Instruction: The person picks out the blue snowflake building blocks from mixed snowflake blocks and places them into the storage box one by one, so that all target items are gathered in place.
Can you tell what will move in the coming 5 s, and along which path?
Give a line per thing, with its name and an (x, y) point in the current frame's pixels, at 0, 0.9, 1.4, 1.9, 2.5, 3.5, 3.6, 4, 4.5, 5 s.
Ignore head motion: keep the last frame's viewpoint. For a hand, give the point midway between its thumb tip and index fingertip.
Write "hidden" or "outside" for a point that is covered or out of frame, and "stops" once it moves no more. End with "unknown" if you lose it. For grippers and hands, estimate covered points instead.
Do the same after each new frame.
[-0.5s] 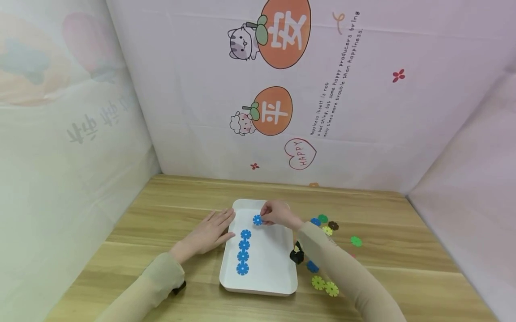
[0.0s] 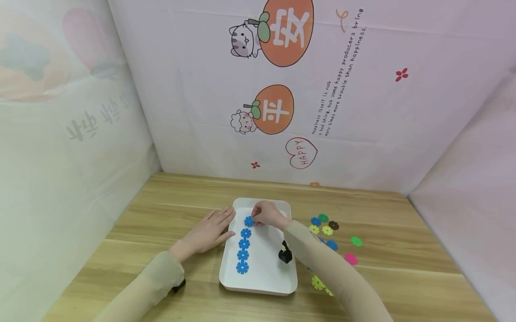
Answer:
right hand: (257, 219) (256, 220) (262, 218) (287, 220) (321, 234) (337, 246) stops

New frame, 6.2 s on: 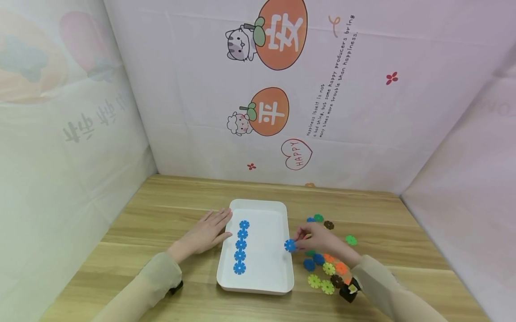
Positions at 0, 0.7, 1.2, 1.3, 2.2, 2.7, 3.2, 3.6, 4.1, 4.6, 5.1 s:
blue snowflake block: (290, 245) (264, 263) (263, 267) stops
blue snowflake block: (315, 242) (315, 242) (315, 242) (315, 242) (315, 242) (315, 242) (315, 242) (315, 241) (314, 240) (316, 241) (296, 237)
right hand: (300, 244) (273, 260) (272, 265) (272, 265) (289, 248) (316, 247) (325, 243) (322, 243) (322, 243) (324, 238) (303, 235)

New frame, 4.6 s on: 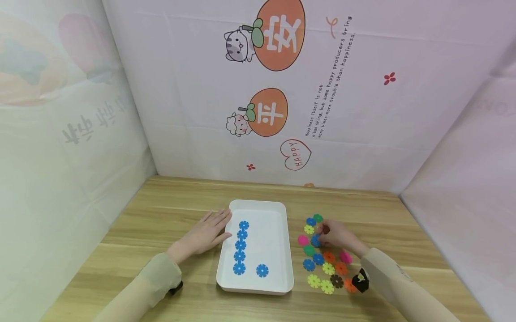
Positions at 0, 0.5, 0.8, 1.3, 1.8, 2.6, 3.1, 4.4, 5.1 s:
blue snowflake block: (315, 241) (295, 238) (277, 243) (265, 255) (266, 257) (263, 258) stops
right hand: (323, 238) (303, 235) (285, 240) (272, 251) (273, 254) (269, 254) (268, 252) (320, 258) (322, 261)

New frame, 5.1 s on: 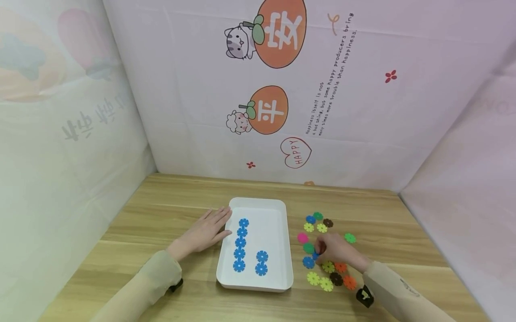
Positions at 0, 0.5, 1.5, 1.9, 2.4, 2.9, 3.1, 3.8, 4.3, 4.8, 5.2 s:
blue snowflake block: (316, 256) (317, 255) (293, 235) (271, 238) (264, 242) stops
right hand: (322, 259) (322, 258) (300, 231) (279, 235) (270, 239) (269, 241) (269, 240) (268, 240) (276, 234) (302, 236) (313, 255)

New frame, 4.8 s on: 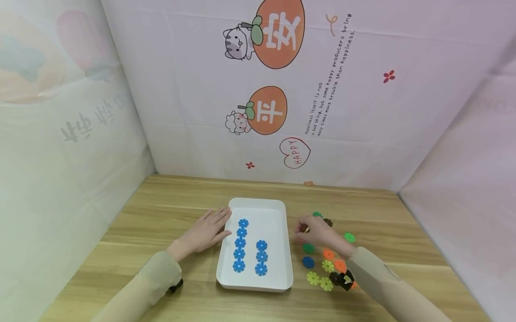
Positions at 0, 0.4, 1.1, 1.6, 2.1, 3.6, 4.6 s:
blue snowflake block: (308, 262) (308, 262) (307, 262) (307, 258) (291, 232) (261, 234) (262, 235)
right hand: (302, 236) (313, 255) (312, 263) (314, 254) (298, 228) (269, 231) (291, 216)

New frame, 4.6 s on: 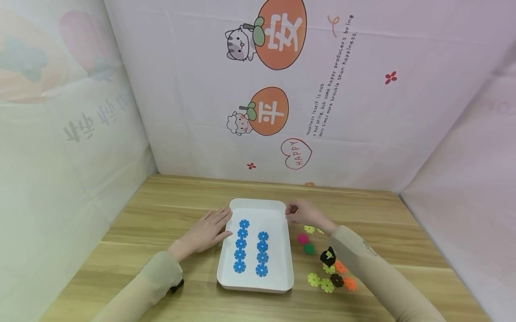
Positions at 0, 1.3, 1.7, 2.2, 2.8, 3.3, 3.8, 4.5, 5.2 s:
blue snowflake block: hidden (310, 218) (311, 219) (308, 216) (277, 215) (266, 222) (263, 225) stops
right hand: (292, 217) (316, 221) (317, 220) (314, 213) (285, 214) (275, 220) stops

